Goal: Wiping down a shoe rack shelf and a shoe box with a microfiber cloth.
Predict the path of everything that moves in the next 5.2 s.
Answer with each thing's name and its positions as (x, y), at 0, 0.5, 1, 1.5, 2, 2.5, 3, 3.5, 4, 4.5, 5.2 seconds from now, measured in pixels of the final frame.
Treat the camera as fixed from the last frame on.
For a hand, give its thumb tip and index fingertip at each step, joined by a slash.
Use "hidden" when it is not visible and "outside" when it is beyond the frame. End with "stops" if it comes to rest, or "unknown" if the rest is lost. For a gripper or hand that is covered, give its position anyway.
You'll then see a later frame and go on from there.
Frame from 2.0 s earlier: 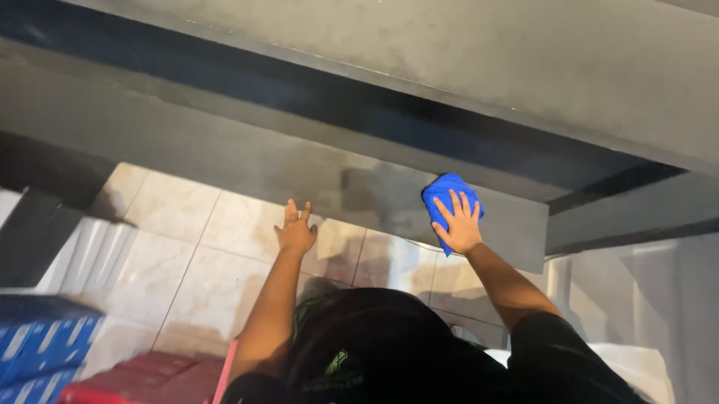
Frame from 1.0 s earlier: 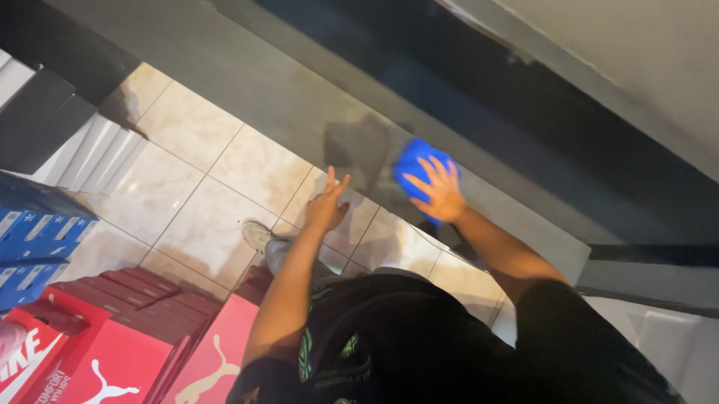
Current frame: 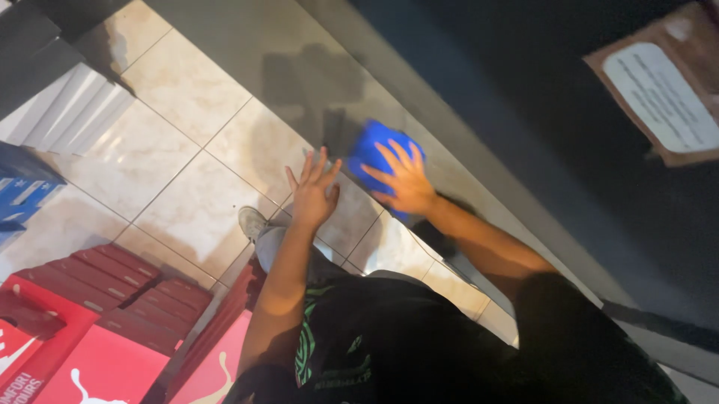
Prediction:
blue microfiber cloth: (385, 160) (420, 184) (348, 98) (406, 200) (338, 137) (345, 150) (315, 61) (363, 124) (270, 13) (349, 125) outside
left hand: (336, 186)/(342, 161) (320, 160)/(312, 134) (316, 175)/(313, 145) (301, 164)/(300, 140) (298, 166)/(299, 142) (258, 141)/(255, 98) (255, 150)/(275, 115) (248, 141)/(270, 110) (246, 131)/(262, 99) (256, 125)/(269, 97) (290, 24)/outside
right hand: (371, 194)/(361, 169) (406, 216)/(401, 192) (335, 130)/(324, 103) (393, 229)/(388, 207) (327, 173)/(314, 149) (327, 180)/(319, 152) (287, 93)/(281, 57) (340, 155)/(342, 123) (256, 64)/(239, 20) (328, 157)/(326, 127) (291, 82)/(303, 30)

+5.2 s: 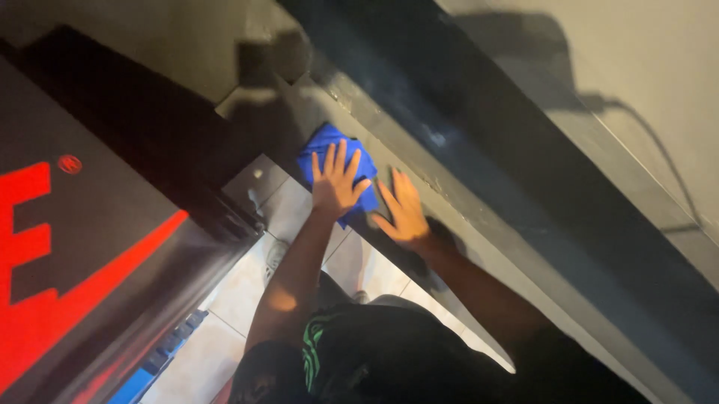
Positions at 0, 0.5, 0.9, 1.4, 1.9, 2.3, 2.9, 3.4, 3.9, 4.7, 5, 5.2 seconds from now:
blue microfiber cloth: (337, 168) (301, 120) (298, 117) (321, 134) (274, 103) (281, 100) (333, 167) (396, 233) (346, 200) (403, 223) (405, 231) (390, 221)
left hand: (369, 180)/(359, 151) (320, 123)/(314, 105) (315, 121)/(310, 101) (333, 133)/(320, 104) (286, 106)/(274, 82) (297, 106)/(293, 81) (346, 171)/(348, 147) (406, 234)/(414, 216) (348, 220)/(365, 190) (395, 255)/(419, 237) (394, 260)/(422, 244) (374, 250)/(408, 236)
right hand: (372, 217)/(378, 182) (389, 240)/(389, 209) (391, 241)/(391, 209) (388, 236)/(392, 207) (394, 236)/(399, 209) (390, 239)/(395, 211) (431, 276)/(438, 253) (403, 277)/(416, 252) (392, 272)/(408, 250) (406, 290)/(422, 280) (411, 310)/(425, 301) (429, 332)/(444, 326)

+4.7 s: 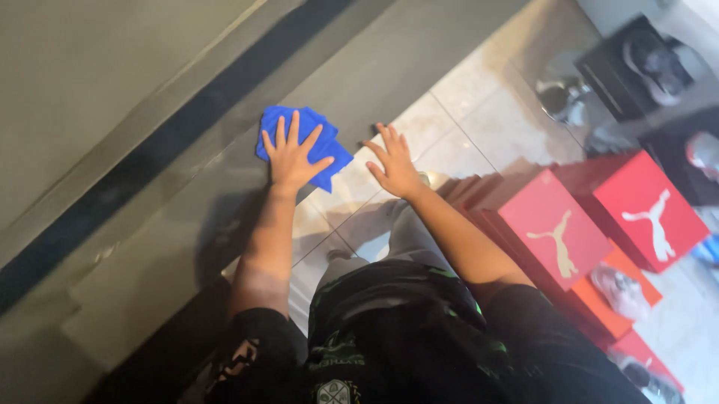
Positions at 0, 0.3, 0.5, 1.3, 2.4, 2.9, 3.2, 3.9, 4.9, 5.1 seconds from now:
blue microfiber cloth: (300, 143) (306, 147) (287, 165) (414, 98) (532, 58) (548, 75) (523, 110) outside (450, 146) (420, 180)
left hand: (332, 161)/(320, 129) (334, 166)/(326, 131) (314, 188)/(308, 150) (430, 130)/(437, 88) (547, 90)/(561, 44) (564, 107)/(567, 64) (533, 136)/(549, 99) (596, 16)/outside (438, 159)/(442, 144) (431, 180)/(428, 159)
right hand: (367, 165)/(364, 143) (389, 164)/(388, 145) (418, 154)/(419, 135) (475, 169)/(478, 153) (565, 157)/(572, 142) (596, 123)/(608, 105) (584, 122)/(597, 99) (563, 140)/(573, 122) (459, 147)/(460, 128) (432, 175)/(432, 159)

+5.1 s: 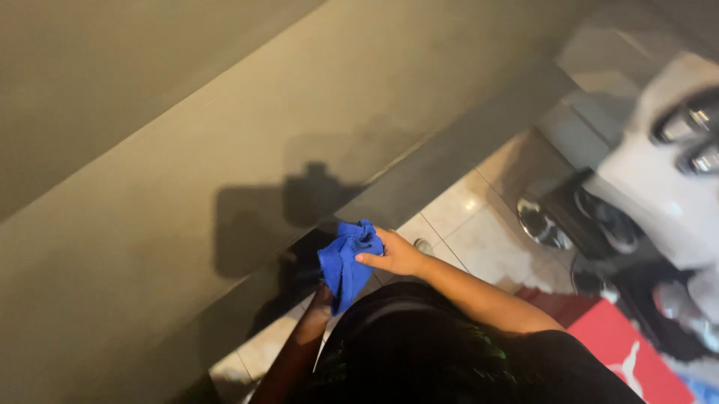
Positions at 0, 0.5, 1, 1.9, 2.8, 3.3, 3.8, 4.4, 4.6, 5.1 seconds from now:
blue microfiber cloth: (349, 260) (350, 304) (351, 320) outside outside outside outside outside outside outside
left hand: (364, 260)/(361, 240) (342, 336)/(317, 296) (347, 339)/(336, 327) outside outside/(308, 403) outside outside outside outside outside
right hand: (355, 256)/(356, 241) (348, 299)/(329, 285) (364, 310)/(324, 294) unknown

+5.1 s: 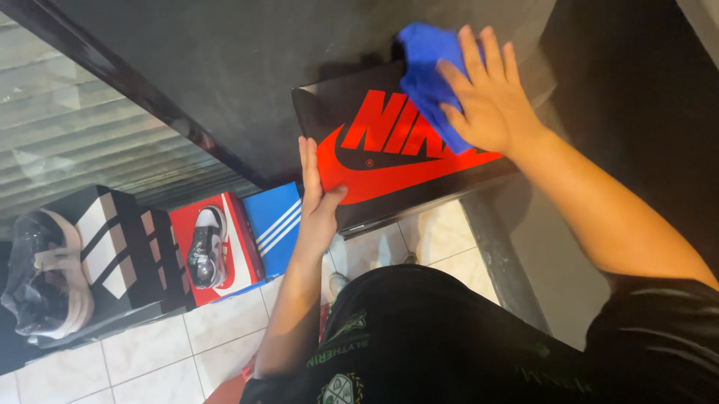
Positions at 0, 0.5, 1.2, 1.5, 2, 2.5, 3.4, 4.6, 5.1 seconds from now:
blue microfiber cloth: (440, 83) (425, 77) (326, 120) (386, 89) (396, 92) (388, 94) (456, 107) (519, 77) (476, 70)
left hand: (340, 191)/(310, 142) (330, 188)/(301, 144) (312, 175)/(301, 145) (320, 174)/(307, 145) (322, 175)/(308, 141) (323, 172)/(310, 140) (319, 169)/(309, 137) (323, 165)/(326, 129) (341, 156)/(301, 119)
right hand: (436, 118)/(435, 72) (407, 111)/(398, 82) (331, 168)/(307, 123) (372, 128)/(360, 88) (365, 124)/(372, 72) (366, 129)/(358, 81) (442, 139)/(430, 104) (509, 64)/(501, 53) (483, 67)/(470, 59)

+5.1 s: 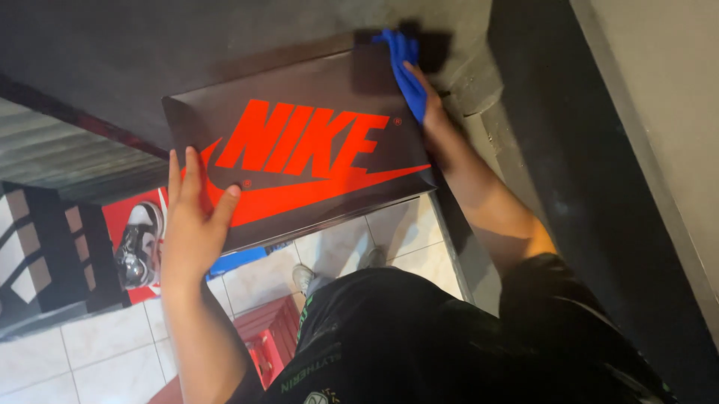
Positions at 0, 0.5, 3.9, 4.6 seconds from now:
blue microfiber cloth: (406, 73) (397, 68) (400, 190) (480, 116)
left hand: (234, 189)/(189, 149) (224, 191)/(180, 151) (304, 54)/(286, 53) (284, 60)/(263, 70)
right hand: (410, 71)/(400, 61) (405, 70)/(398, 57) (377, 204)/(391, 195) (472, 75)/(467, 59)

